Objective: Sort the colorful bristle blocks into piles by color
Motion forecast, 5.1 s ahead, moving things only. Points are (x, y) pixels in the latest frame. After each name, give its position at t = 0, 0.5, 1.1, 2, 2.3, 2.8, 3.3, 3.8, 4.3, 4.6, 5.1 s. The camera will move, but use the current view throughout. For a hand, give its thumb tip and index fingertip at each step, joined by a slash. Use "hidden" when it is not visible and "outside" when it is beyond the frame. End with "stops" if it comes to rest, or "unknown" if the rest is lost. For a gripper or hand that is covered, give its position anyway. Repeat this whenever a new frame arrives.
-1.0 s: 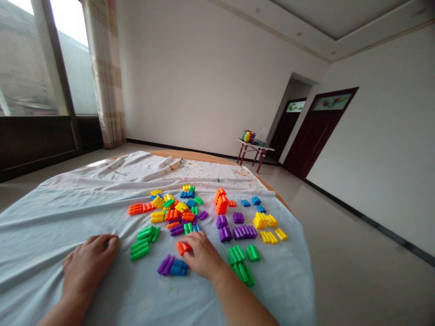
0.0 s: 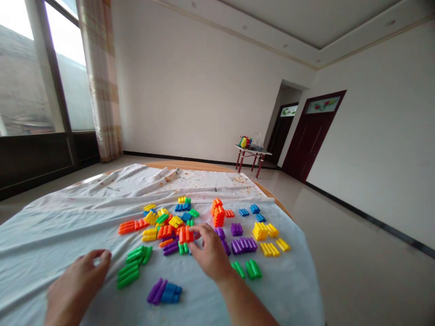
orange bristle block: (186, 235) (220, 197) (216, 201) stops
orange three-tube block: (182, 233) (182, 233) (182, 233) (182, 233) (182, 233) (182, 233) (173, 243) (163, 254) hidden hidden hidden
green three-tube block: (128, 276) (128, 276) (128, 276) (128, 276) (128, 276) (128, 276) (128, 276) (128, 276) (125, 279) (139, 287) (160, 280)
yellow bristle block: (176, 222) (176, 222) (176, 222) (176, 222) (176, 222) (176, 222) (175, 222) hidden hidden hidden (173, 255)
right hand: (192, 243)/(188, 230) (223, 201)/(217, 196) (224, 202)/(218, 197) (224, 208)/(217, 202) (224, 207)/(216, 201) (221, 206)/(212, 199) (170, 226)/(175, 217) (155, 272)/(154, 247) (119, 291)/(118, 270) (133, 302)/(129, 289) (147, 302)/(154, 274)

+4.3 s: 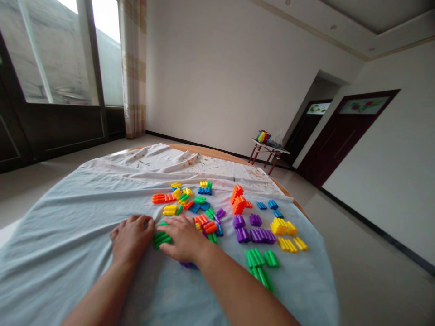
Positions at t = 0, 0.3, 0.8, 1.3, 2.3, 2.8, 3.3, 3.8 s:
orange three-tube block: hidden hidden hidden (203, 249) (203, 249) (203, 249) (203, 249) (195, 283)
green three-tube block: (162, 239) (172, 248) (191, 247) (216, 257) (258, 253) stops
right hand: (161, 247)/(158, 230) (170, 259)/(166, 248) (184, 261)/(187, 240) (210, 268)/(212, 247) (268, 262)/(251, 245) (269, 266)/(249, 245) (209, 262)/(202, 247) (202, 275)/(191, 267)

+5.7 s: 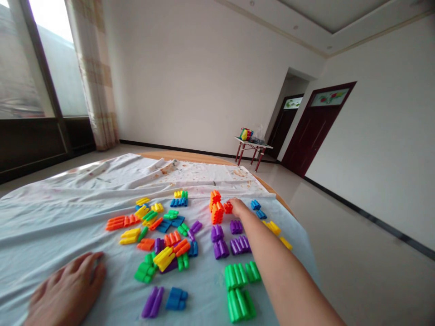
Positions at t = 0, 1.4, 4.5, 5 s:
yellow bristle block: (164, 259) (164, 259) (285, 239) (285, 238)
right hand: (226, 207)/(227, 204) (217, 204)/(208, 197) (292, 244)/(278, 230) (285, 247)/(285, 233)

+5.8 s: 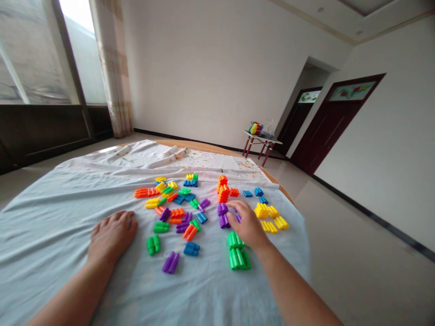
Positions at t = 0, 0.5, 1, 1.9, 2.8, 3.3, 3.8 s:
green two-tube block: (154, 244) (154, 244) (154, 244) (154, 244) (160, 245) (150, 276) (198, 225)
orange two-tube block: (190, 233) (190, 233) (190, 233) (171, 238) (180, 236) (186, 235) (186, 235)
purple two-tube block: (171, 263) (171, 263) (171, 263) (177, 247) hidden hidden (191, 246)
right hand: (232, 214)/(227, 205) (190, 207)/(198, 199) (170, 219)/(177, 206) (161, 260)/(175, 221) (157, 257)/(154, 246) (145, 294)/(145, 265) (202, 236)/(197, 211)

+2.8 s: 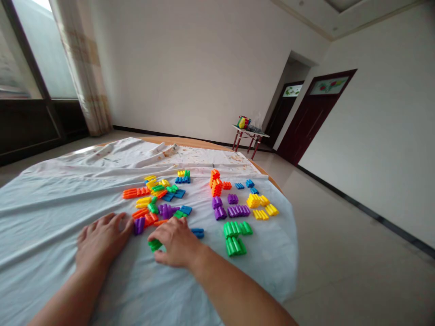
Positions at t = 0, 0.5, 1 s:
green two-tube block: (155, 244) (148, 274) (194, 219)
right hand: (154, 255)/(149, 245) (144, 292)/(141, 265) (198, 229)/(191, 206)

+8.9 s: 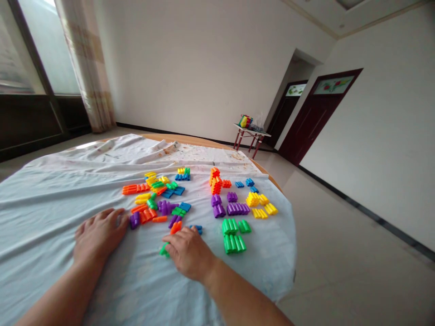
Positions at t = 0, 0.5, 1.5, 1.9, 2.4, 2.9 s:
green two-tube block: (165, 250) (168, 258) (239, 233) (238, 240) (237, 242) (232, 239)
left hand: (130, 213)/(125, 210) (129, 214)/(124, 211) (125, 210)/(123, 216) (121, 211)/(120, 215) stops
right hand: (164, 251)/(161, 244) (163, 270)/(166, 246) (234, 238)/(225, 222) (235, 249)/(228, 237) (235, 248)/(229, 239) (195, 234)/(187, 227)

